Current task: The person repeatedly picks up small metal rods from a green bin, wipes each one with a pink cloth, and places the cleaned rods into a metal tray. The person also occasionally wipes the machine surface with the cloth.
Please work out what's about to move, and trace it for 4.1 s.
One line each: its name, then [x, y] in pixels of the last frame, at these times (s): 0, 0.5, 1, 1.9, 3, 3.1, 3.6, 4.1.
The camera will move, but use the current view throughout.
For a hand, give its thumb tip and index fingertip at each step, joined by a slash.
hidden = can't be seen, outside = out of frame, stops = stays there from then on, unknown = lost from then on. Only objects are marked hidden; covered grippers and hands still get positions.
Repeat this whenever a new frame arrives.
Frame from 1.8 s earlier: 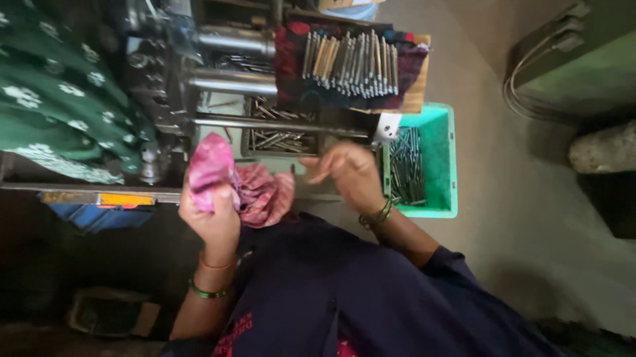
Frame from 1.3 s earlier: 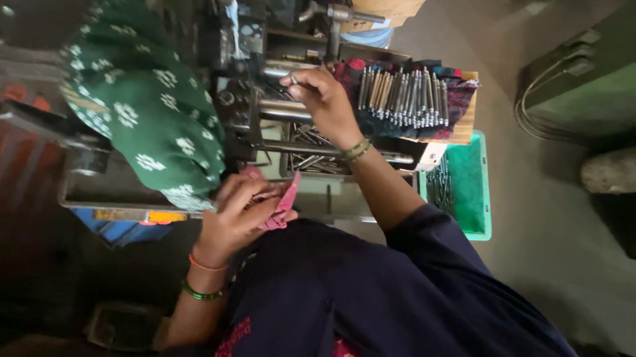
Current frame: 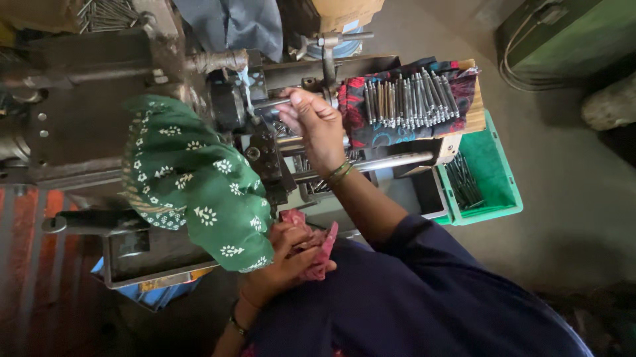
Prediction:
pink cloth: [310, 248] [313, 246] [313, 247] [314, 247] [315, 235] [325, 237] [392, 234] [377, 264]
left hand: [331, 265]/[321, 249] [332, 266]/[322, 248] [333, 265]/[322, 247] [337, 267]/[325, 248] [336, 247]/[317, 236] [341, 248]/[319, 235] [409, 247]/[377, 228] [393, 278]/[363, 270]
right hand: [299, 97]/[288, 93] [282, 110]/[260, 96] [295, 128]/[264, 104] [300, 132]/[265, 106] [348, 186]/[343, 172] [373, 190]/[370, 184] [509, 175]/[507, 164] [453, 156]/[452, 153]

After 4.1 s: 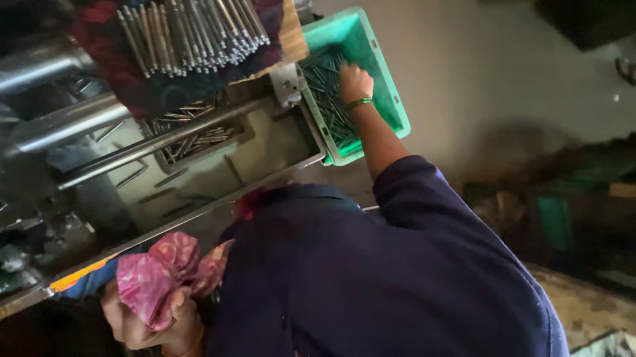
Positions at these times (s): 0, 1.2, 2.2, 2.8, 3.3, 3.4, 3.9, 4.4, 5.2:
pink cloth: [164, 275] [169, 257] [169, 259] [176, 261] [162, 259] [164, 247] [252, 193] [208, 192] [166, 186]
few small metal rods: hidden hidden hidden hidden hidden [334, 87] [281, 72] [203, 51] [141, 66]
left hand: [180, 289]/[149, 285] [181, 277]/[145, 270] [181, 279]/[148, 277] [189, 282]/[175, 274] [149, 278]/[152, 256] [141, 274]/[163, 250] [265, 170]/[253, 152] [202, 175]/[202, 166] [143, 173]/[159, 178]
right hand: [347, 75]/[345, 71] [329, 114]/[331, 110] [330, 85]/[329, 88] [328, 108]/[330, 107] [350, 73]/[350, 71] [346, 72]/[346, 69] [250, 163]/[234, 161] [201, 15]/[199, 9] [143, 72]/[125, 53]

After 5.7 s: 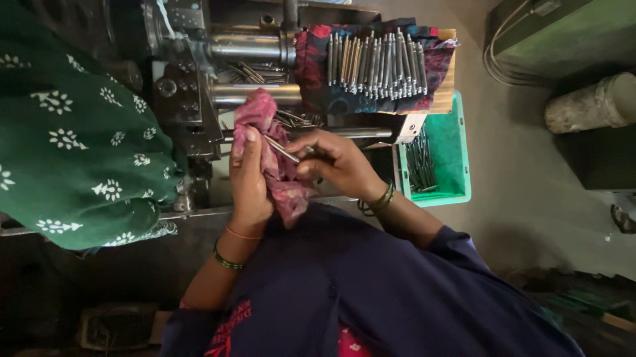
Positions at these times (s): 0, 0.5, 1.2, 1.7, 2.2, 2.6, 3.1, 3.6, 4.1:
pink cloth: [271, 154] [300, 167] [268, 183] [228, 232] [238, 223] [251, 193] [284, 186] [270, 210] [229, 218]
few small metal rods: [282, 150] [322, 139] [336, 68] hidden hidden hidden hidden hidden hidden
small metal rod: hidden hidden [297, 170] [297, 170] [297, 170] [285, 173] [340, 142] [419, 97] [409, 49]
left hand: [254, 138]/[266, 128] [307, 158]/[302, 149] [276, 184]/[267, 168] [242, 249]/[219, 244] [253, 249]/[235, 228] [261, 216]/[253, 198] [287, 212]/[289, 192] [274, 228]/[265, 209] [244, 253]/[233, 226]
right hand: [300, 167]/[294, 149] [314, 151]/[315, 137] [342, 37]/[355, 40] [327, 155]/[322, 151] [298, 161]/[306, 158] [294, 170]/[292, 167] [293, 201]/[290, 190] [435, 87]/[436, 83] [402, 54]/[394, 42]

